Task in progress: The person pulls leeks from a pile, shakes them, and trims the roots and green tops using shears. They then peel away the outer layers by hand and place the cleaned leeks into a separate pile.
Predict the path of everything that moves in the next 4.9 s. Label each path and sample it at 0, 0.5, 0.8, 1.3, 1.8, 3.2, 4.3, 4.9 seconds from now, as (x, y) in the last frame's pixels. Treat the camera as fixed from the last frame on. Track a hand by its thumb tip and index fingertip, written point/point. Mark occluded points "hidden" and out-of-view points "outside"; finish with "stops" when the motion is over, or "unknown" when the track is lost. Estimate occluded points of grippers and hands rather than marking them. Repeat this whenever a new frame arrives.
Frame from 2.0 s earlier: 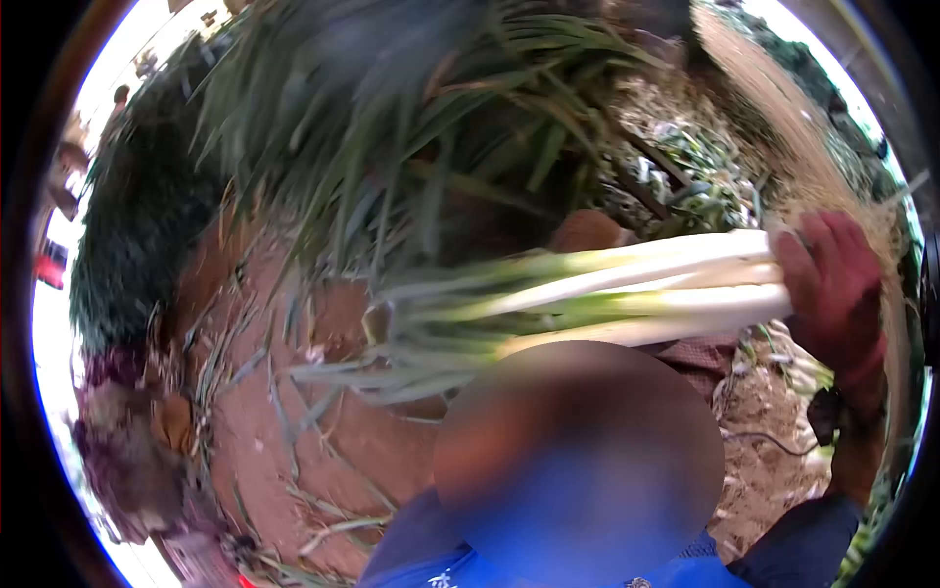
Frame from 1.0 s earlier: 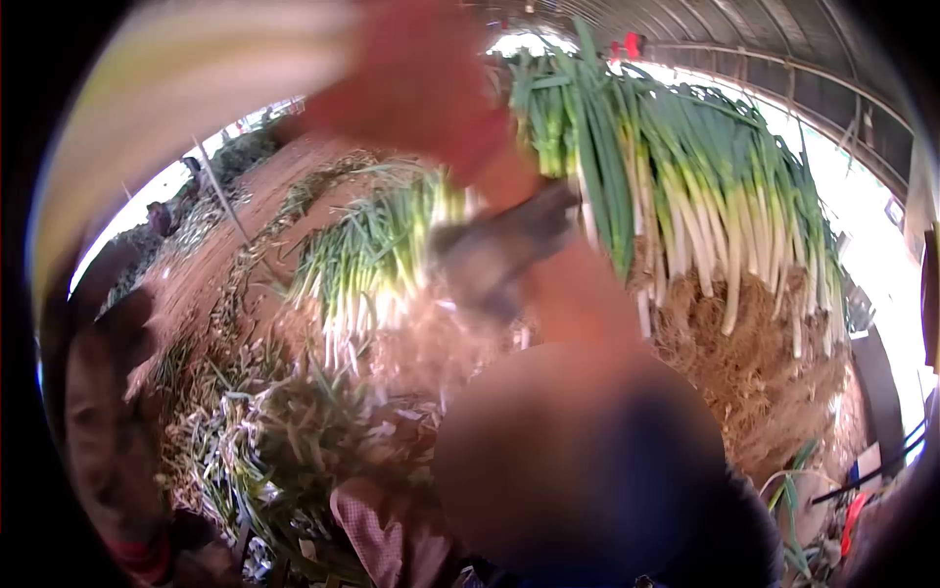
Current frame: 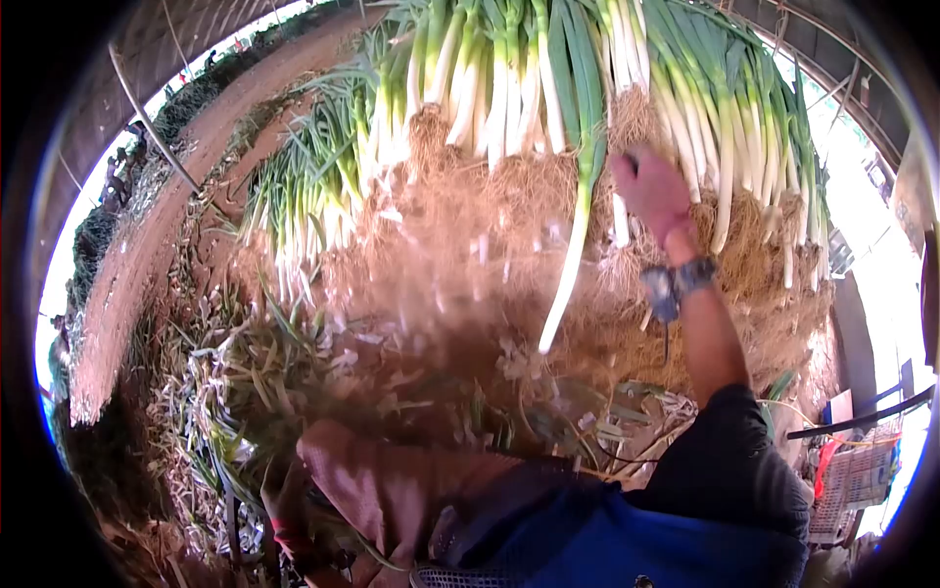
long peeled rootless leek: (585, 198) (512, 249) (289, 383) (256, 540) outside hidden hidden hidden
left hand: (297, 463)/(289, 445) (312, 481)/(301, 459) (267, 497)/(271, 449) (201, 526)/(201, 514) (129, 322)/(192, 199) (313, 551)/(309, 551) (217, 507)/(224, 517) (268, 494)/(266, 499)
right hand: (612, 153)/(626, 166) (457, 342)/(471, 342) (321, 509)/(333, 481) (352, 516)/(327, 499) (438, 111)/(430, 85) (438, 460)/(444, 452) (429, 440)/(428, 435) (387, 414)/(385, 408)

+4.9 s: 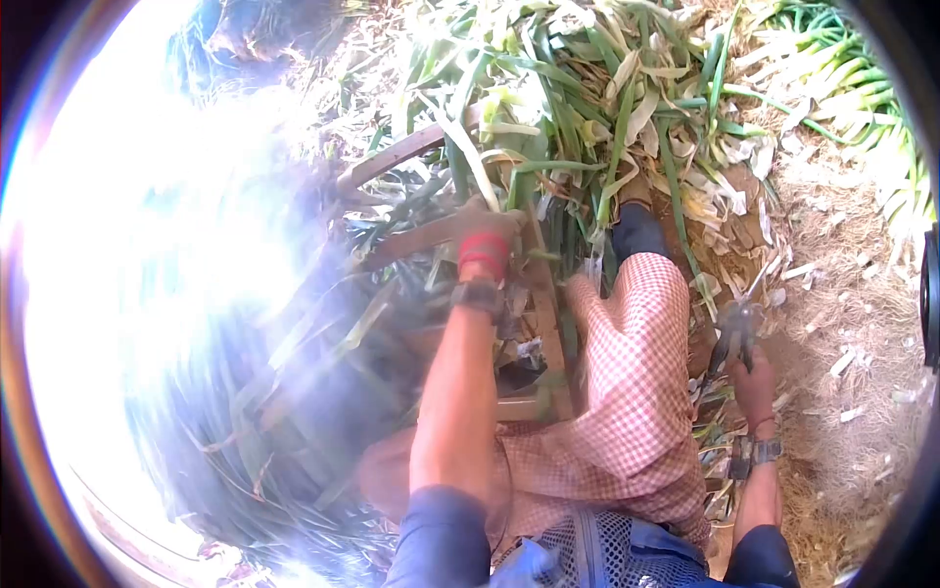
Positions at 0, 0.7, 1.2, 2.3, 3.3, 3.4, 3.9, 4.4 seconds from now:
pale strip of leek peel: (470, 159) (381, 308) (329, 418) (441, 504) hidden hidden hidden hidden
metal leek trimming tool: (734, 331) (657, 476) (483, 569) (511, 560) (448, 487) (452, 479) (419, 447) (437, 466)
thin leek with bent top: hidden hidden hidden hidden hidden hidden (314, 306) (383, 361)
left hand: (521, 208)/(502, 201) (406, 340)/(432, 329) (371, 459)/(386, 433) (408, 529)/(420, 513) (332, 472)/(328, 454) (340, 453)/(339, 436) (364, 355)/(354, 350) (413, 411)/(409, 388)
right hand: (741, 357)/(742, 345) (666, 516)/(681, 489) (511, 577)/(542, 555) (531, 573)/(531, 538) (460, 530)/(458, 461) (470, 514)/(455, 449) (449, 484)/(420, 426) (459, 499)/(440, 443)

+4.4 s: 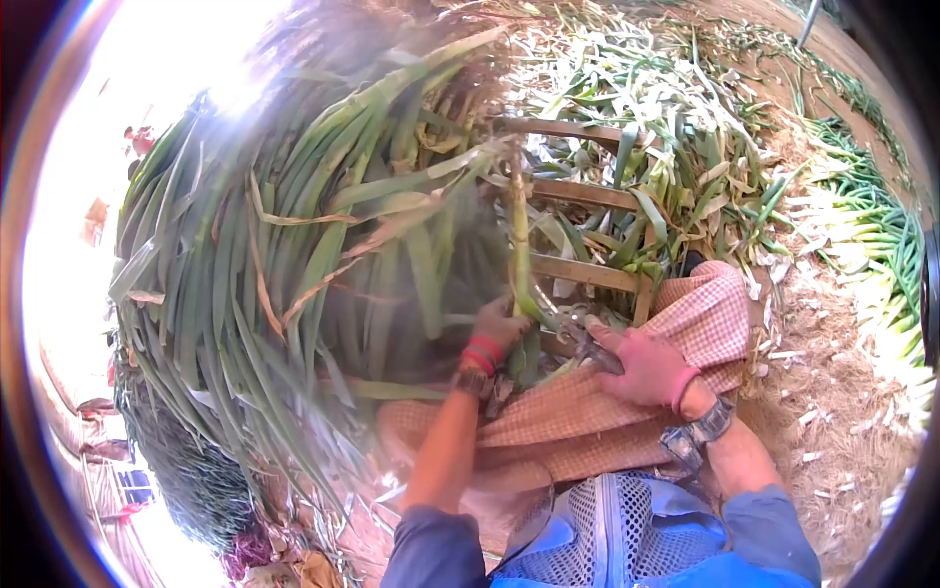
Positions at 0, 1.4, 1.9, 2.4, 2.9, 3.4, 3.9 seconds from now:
metal leek trimming tool: (585, 343) (574, 298) (573, 306) (559, 257) (551, 224) (592, 295) (601, 306)
thin leek with bent top: (520, 257) (515, 252) (517, 257) (517, 249) (521, 241) (563, 276) (588, 232)
thin short leek: hidden hidden hidden hidden hidden (516, 228) (486, 187)
left hand: (527, 312)/(526, 293) (530, 308)/(530, 294) (529, 310)/(528, 294) (532, 311)/(530, 300) (542, 310)/(540, 300) (588, 362)/(580, 347) (483, 229)/(466, 205)
right hand: (600, 377)/(595, 322) (588, 322)/(580, 262) (591, 342)/(588, 289) (565, 279)/(569, 237) (556, 250)/(559, 209) (600, 323)/(600, 270) (606, 336)/(608, 283)

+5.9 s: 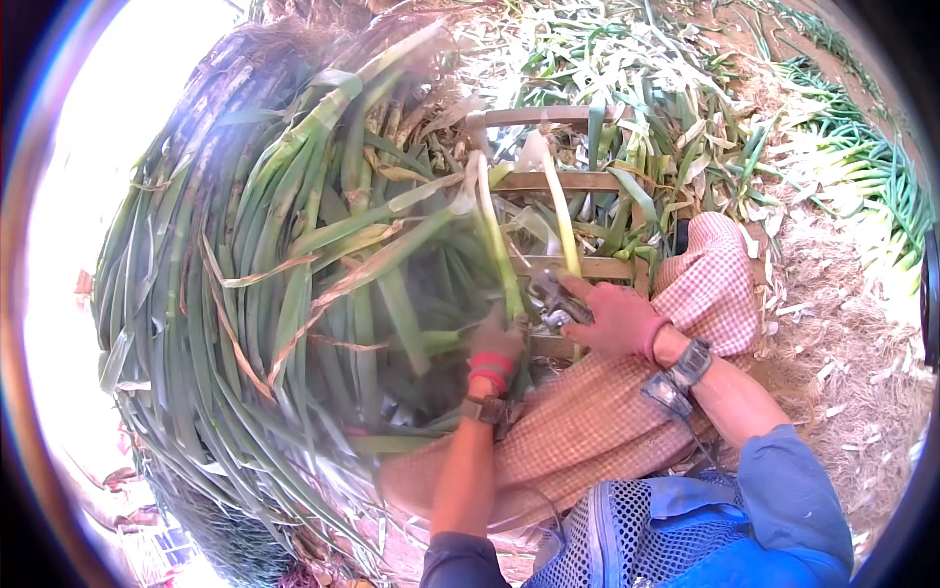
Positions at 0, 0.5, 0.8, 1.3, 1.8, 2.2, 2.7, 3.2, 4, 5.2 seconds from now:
metal leek trimming tool: (558, 298) (556, 295) (584, 261) (547, 315) (550, 291) (533, 318) (513, 335) (469, 201) (481, 285) (517, 325)
thin short leek: (504, 265) (569, 253) (588, 282) stops
long leafy leek with roots: (323, 115) (323, 115) (323, 115) (312, 126) (390, 193) (411, 231) (405, 249) (406, 241) (406, 254) (433, 279)
left hand: (523, 310)/(509, 295) (617, 371)/(603, 360) (495, 320)/(477, 286) (293, 163)/(267, 155) (387, 248)/(366, 253) (427, 309)/(400, 303) (422, 310)/(401, 304) (425, 311)/(402, 302) (422, 315)/(400, 307) (461, 375)/(431, 374)
right hand: (570, 325)/(569, 269) (570, 324)/(564, 267) (583, 296)/(589, 237) (556, 360)/(550, 280) (561, 332)/(562, 260) (551, 367)/(544, 288) (528, 383)/(517, 296) (471, 233)/(482, 172) (494, 333)/(495, 257) (537, 372)/(533, 292)

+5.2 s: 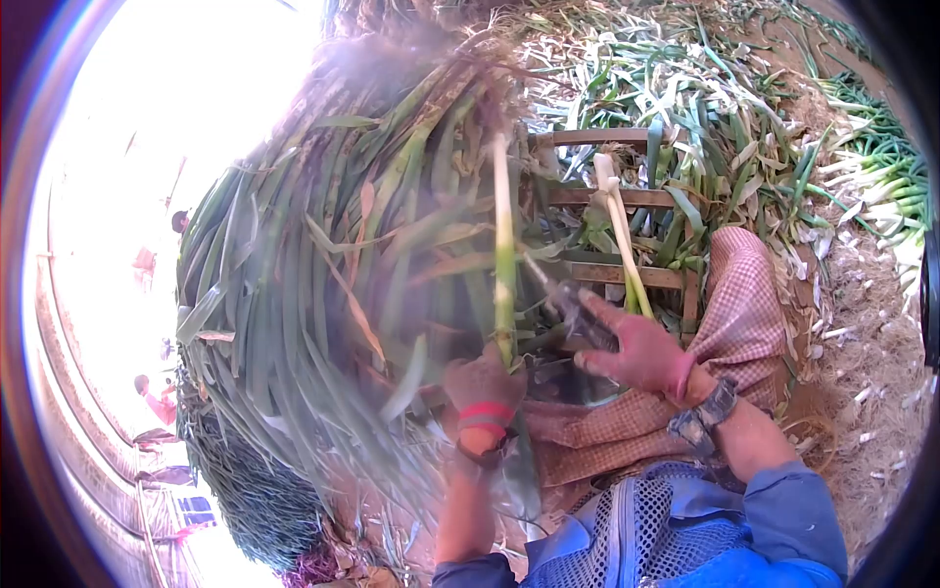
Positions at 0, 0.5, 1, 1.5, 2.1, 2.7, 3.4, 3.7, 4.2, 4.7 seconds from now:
metal leek trimming tool: (573, 312) (560, 307) (569, 372) (553, 270) (565, 309) (592, 341) (585, 333) (587, 317) (502, 299) (482, 238)
long leafy leek with roots: (505, 272) (503, 281) (501, 280) (505, 298) (548, 322) (638, 362) stops
long thick leek with roots: hidden hidden hidden hidden (378, 187) (378, 187) (407, 205) (404, 208) (405, 219) (419, 215)
left hand: (522, 357)/(495, 353) (519, 352)/(494, 348) (519, 355)/(494, 355) (522, 355)/(494, 353) (568, 403)/(548, 398) (392, 339)/(352, 316) (437, 384)/(419, 383) (486, 441)/(466, 442) (428, 261)/(396, 244) (439, 283)/(407, 278)
right hand: (586, 352)/(588, 286) (570, 346)/(574, 284) (588, 416)/(583, 345) (557, 301)/(568, 246) (577, 344)/(578, 284) (603, 378)/(601, 317) (599, 377)/(595, 308) (591, 362)/(592, 294) (512, 349)/(517, 272) (483, 274)/(491, 209)

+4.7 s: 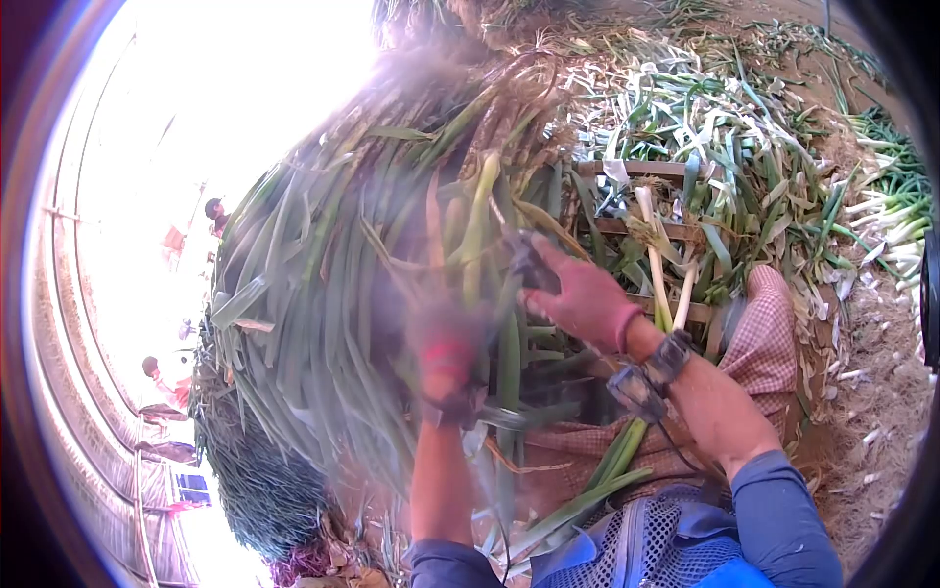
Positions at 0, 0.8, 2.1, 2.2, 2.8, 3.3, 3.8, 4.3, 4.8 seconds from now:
metal leek trimming tool: (529, 262) (550, 225) (566, 235) (573, 256) (611, 271) (629, 313) (611, 313) (550, 331) (535, 267)
long thick leek with roots: (474, 235) (495, 284) (551, 342) (552, 343) (592, 354) (653, 371) (591, 410) stops
leafy leek with dry skin: hidden hidden (450, 250) (450, 250) (450, 250) (450, 250) (444, 261) (473, 267) (488, 267)
left hand: (483, 300)/(451, 292) (507, 341)/(481, 339) (563, 371)/(532, 371) (564, 371)/(534, 372) (599, 387)/(567, 388) (660, 418)/(633, 418) (440, 284)/(425, 286) (482, 300)/(458, 302) (502, 313)/(471, 313)
right hand: (528, 295)/(538, 235) (550, 243)/(564, 190) (570, 267)/(587, 207) (578, 287)/(591, 227) (614, 301)/(624, 245) (637, 346)/(643, 289) (611, 342)/(620, 283) (556, 376)/(562, 308) (535, 305)/(553, 246)

